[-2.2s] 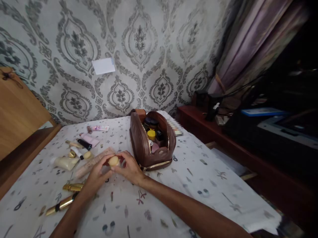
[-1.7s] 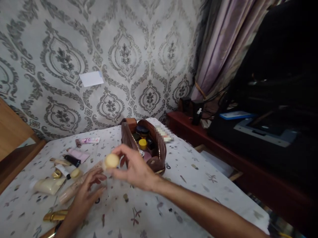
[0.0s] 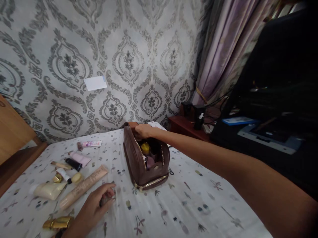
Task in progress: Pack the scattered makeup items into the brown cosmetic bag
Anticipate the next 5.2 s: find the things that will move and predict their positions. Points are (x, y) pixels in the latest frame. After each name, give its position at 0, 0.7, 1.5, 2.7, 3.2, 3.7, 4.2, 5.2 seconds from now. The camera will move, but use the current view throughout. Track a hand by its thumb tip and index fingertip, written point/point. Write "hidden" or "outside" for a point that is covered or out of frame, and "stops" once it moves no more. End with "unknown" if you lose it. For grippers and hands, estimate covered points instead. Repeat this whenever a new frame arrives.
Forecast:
black makeup tube with silver cap: (73, 164) (73, 164) (73, 164) (73, 164) (73, 164) (72, 169) (57, 153) (99, 194)
left hand: (111, 199)/(115, 189) (104, 190)/(108, 184) (87, 187)/(86, 183) (82, 182)/(83, 180) (70, 171)/(79, 165) (66, 170)/(76, 164) (66, 154)/(64, 154) (100, 183)/(107, 178)
right hand: (138, 137)/(139, 137) (102, 177)/(117, 180) (106, 191)/(106, 195) (103, 190)/(106, 196) (104, 190)/(106, 196) (105, 191)/(106, 196) (106, 192)/(106, 196) (109, 172)/(111, 178)

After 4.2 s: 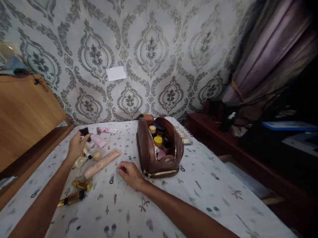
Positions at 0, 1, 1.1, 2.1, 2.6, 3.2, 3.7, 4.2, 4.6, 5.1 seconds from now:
black makeup tube with silver cap: (83, 132) (113, 170) (112, 168) (115, 160) (112, 157) (125, 128) (165, 123) (166, 127) (167, 131) (167, 131)
left hand: (90, 133)/(88, 134) (114, 161)/(120, 160) (113, 160)/(120, 160) (110, 161)/(110, 161) (105, 156)/(102, 155) (115, 126)/(111, 122) (162, 120)/(161, 117) (164, 124)/(166, 122) (166, 130)/(167, 128) (167, 128)/(168, 130)
right hand: (119, 170)/(118, 173) (123, 155)/(123, 160) (124, 154)/(124, 160) (123, 156)/(125, 155) (124, 158)/(125, 154) (122, 159)/(124, 154) (121, 160)/(124, 155) (121, 159)/(123, 157) stops

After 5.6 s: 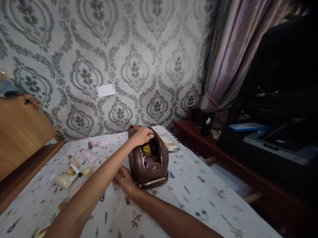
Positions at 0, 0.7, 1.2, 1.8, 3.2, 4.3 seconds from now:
white tube with black cap: (75, 169) (75, 169) (75, 169) (75, 169) (77, 174) (79, 162)
left hand: (152, 136)/(154, 139) (151, 136)/(154, 132) (143, 135)/(151, 134) (144, 135)/(150, 133) (73, 170)/(80, 165) (74, 163)/(74, 160)

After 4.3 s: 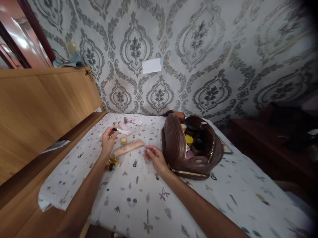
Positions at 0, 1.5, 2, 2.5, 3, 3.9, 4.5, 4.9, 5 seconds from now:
white tube with black cap: (121, 131) (137, 145) (136, 145) (136, 145) (137, 144) (137, 145) (147, 134) (203, 127) (215, 129)
left hand: (118, 131)/(117, 128) (129, 138)/(129, 138) (128, 138)/(129, 139) (129, 140)/(130, 139) (128, 139)/(129, 137) (128, 139)/(128, 138) (134, 125)/(135, 122) (182, 117)/(188, 114) (196, 119)/(204, 118)

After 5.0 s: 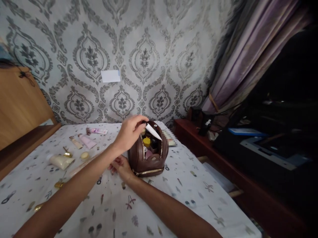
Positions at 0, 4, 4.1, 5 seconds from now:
slim beige tube with clear cap: (76, 142) (67, 140) (65, 137) (69, 141)
left hand: (145, 124)/(150, 123) (67, 129)/(66, 130) (64, 129)/(63, 130) (64, 138)/(60, 140)
right hand: (108, 161)/(111, 160) (107, 159)/(109, 160) (107, 160)/(108, 160) (102, 165)/(105, 165)

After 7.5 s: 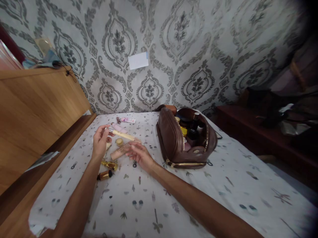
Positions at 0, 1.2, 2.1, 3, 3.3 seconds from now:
slim beige tube with clear cap: (122, 134) (193, 128) hidden hidden hidden
left hand: (109, 128)/(109, 127) (183, 116)/(180, 115) (204, 123)/(200, 120) (203, 129)/(203, 127) (203, 128)/(203, 126)
right hand: (130, 147)/(129, 146) (133, 179)/(127, 179) (135, 181)/(135, 184) (135, 181)/(130, 180) (133, 180)/(130, 180)

